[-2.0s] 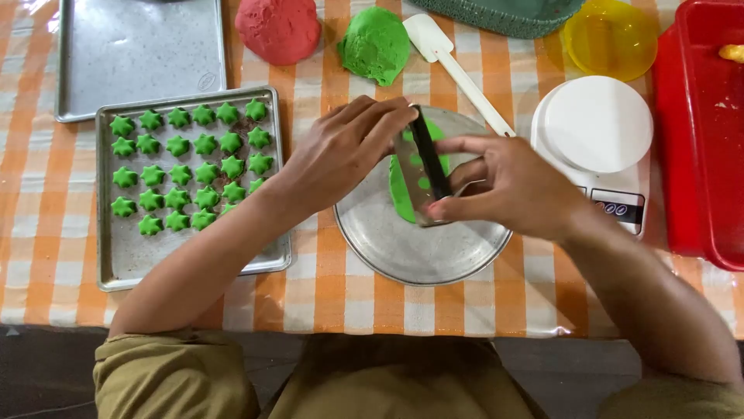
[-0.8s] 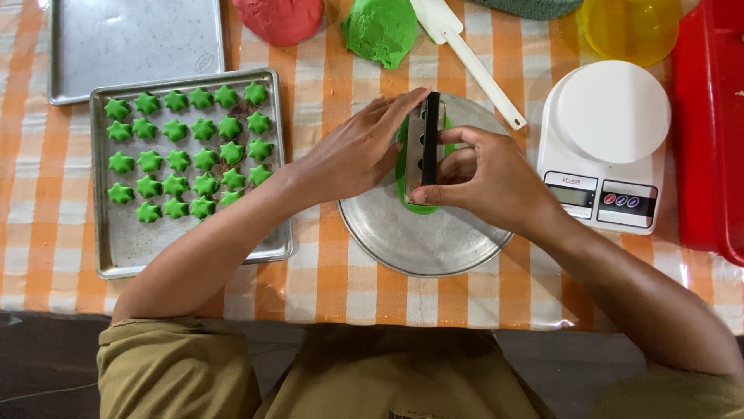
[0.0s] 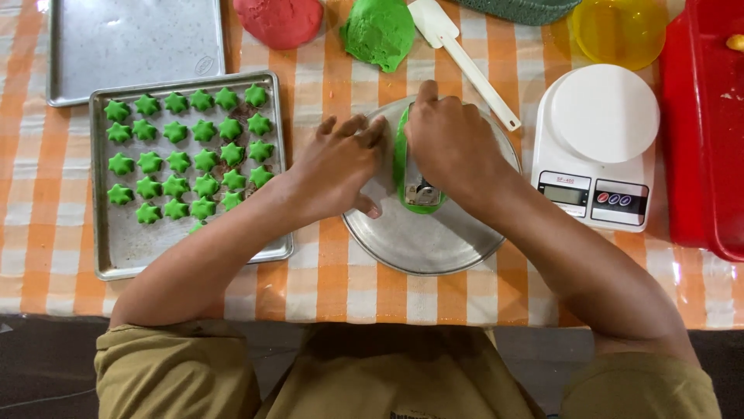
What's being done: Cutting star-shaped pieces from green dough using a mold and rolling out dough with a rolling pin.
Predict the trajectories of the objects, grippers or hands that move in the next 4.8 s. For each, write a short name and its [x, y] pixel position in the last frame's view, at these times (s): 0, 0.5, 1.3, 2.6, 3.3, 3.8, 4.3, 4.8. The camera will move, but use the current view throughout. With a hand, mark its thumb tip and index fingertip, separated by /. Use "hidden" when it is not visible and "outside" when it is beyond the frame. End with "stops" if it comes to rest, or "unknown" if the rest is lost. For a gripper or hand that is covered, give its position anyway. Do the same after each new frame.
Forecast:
right hand: [420, 121]/[436, 106] [422, 126]/[432, 96] [430, 125]/[431, 99] [431, 131]/[443, 102] [431, 132]/[438, 95] [428, 129]/[438, 100] [423, 127]/[438, 107] [423, 121]/[437, 103]

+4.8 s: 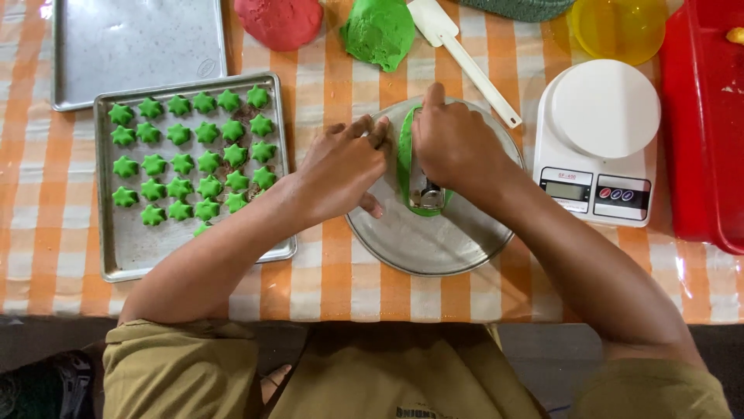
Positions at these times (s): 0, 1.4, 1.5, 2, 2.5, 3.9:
flattened piece of green dough: [410, 163] [410, 163] [410, 163] [465, 165] [472, 165] [474, 199]
left hand: [394, 219]/[387, 150] [388, 211]/[384, 143] [408, 196]/[409, 107] [442, 216]/[442, 129] [442, 205]/[443, 130] [444, 207]/[445, 125]
right hand: [425, 120]/[438, 102] [464, 80]/[467, 67] [481, 114]/[475, 102] [451, 139]/[452, 120] [457, 137]/[456, 115] [478, 212]/[472, 204]

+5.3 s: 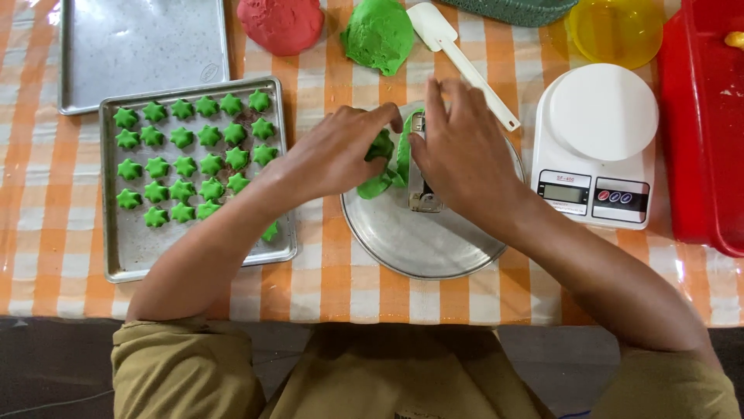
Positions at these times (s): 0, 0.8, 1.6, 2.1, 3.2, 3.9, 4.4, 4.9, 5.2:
metal mold with black handle: [424, 163] [423, 163] [426, 165] [429, 164] [432, 159] [432, 159] [430, 159] [437, 151] [452, 148]
flattened piece of green dough: [385, 164] [374, 117] [402, 116] [420, 57] [566, 64] [477, 84] stops
left hand: [380, 168]/[392, 136] [378, 112]/[372, 106] [396, 132]/[415, 95] [421, 60]/[416, 54] [416, 247]/[405, 135] [396, 248]/[392, 143] [414, 227]/[390, 171] [397, 246]/[390, 147] [396, 249]/[391, 144]
right hand: [412, 130]/[428, 86] [439, 131]/[429, 92] [427, 129]/[430, 107] [428, 133]/[431, 93] [527, 0]/[561, 68] [408, 140]/[434, 80] [419, 151]/[424, 107] [427, 137]/[432, 90] [445, 131]/[440, 84]

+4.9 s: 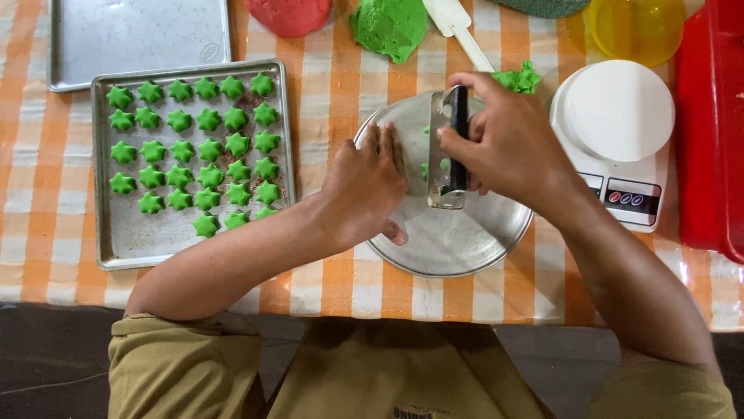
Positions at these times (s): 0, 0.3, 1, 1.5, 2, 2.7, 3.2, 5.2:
metal mold with black handle: [450, 148] [467, 145] [523, 132] [471, 154] [444, 140] [478, 125] [505, 157] hidden
left hand: [402, 244]/[399, 141] [400, 246]/[399, 138] [402, 246]/[399, 136] [409, 167]/[395, 127] [403, 141]/[435, 121] [423, 124]/[431, 107] [399, 152]/[402, 148] [401, 174]/[398, 147]
right hand: [442, 133]/[449, 83] [463, 128]/[460, 78] [527, 112]/[523, 49] [469, 135]/[462, 87] [445, 121]/[432, 78] [472, 99]/[464, 46] [502, 129]/[497, 97] [465, 34]/[473, 29]

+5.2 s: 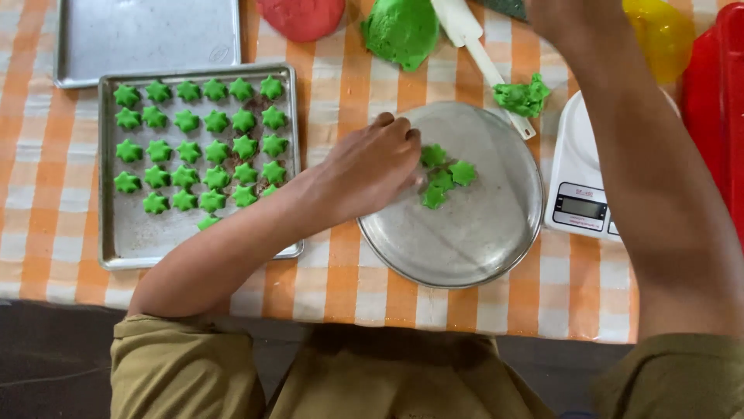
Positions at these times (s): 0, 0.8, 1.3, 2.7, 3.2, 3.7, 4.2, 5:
green dough star: [462, 172] [462, 172] [462, 172] [462, 172] [462, 172] [465, 159] [442, 161] [144, 227]
green dough star: [434, 155] [436, 157] [409, 99] [183, 225] stops
left hand: [411, 179]/[408, 151] [404, 192]/[397, 169] [417, 111]/[420, 110] [173, 217]/[163, 198] [377, 196]/[380, 183] [444, 170]/[451, 157] [438, 167]/[438, 155] [132, 230]/[139, 223]
right hand: [480, 41]/[488, 36] [440, 161]/[441, 149] [425, 97]/[423, 92] [430, 148]/[428, 146] [471, 186]/[459, 153] [472, 172]/[477, 157] [447, 178]/[441, 173] [370, 177]/[362, 169]

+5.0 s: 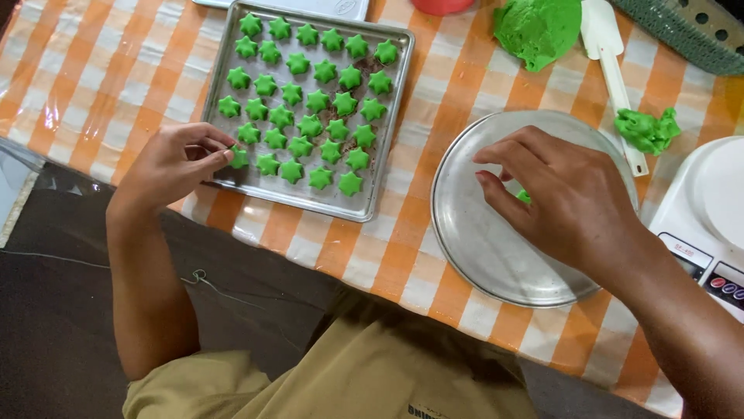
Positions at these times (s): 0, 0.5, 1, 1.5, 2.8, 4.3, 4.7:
green dough star: [536, 193] [536, 193] [536, 193] [552, 201] [223, 128] [272, 139] hidden
green dough star: [524, 197] [524, 197] [524, 197] [524, 197] [524, 197] [493, 189] [310, 118]
left hand: [232, 156]/[238, 152] [238, 159]/[244, 153] [393, 153]/[402, 147] [518, 190]/[523, 187] [221, 124]/[219, 126] [509, 201]/[511, 176] [308, 116]/[301, 110]
right hand: [484, 172]/[479, 161] [520, 173]/[518, 171] [564, 203]/[551, 174] [549, 215]/[554, 198] [462, 184]/[459, 168] [508, 203]/[519, 185] [459, 174]/[466, 159]

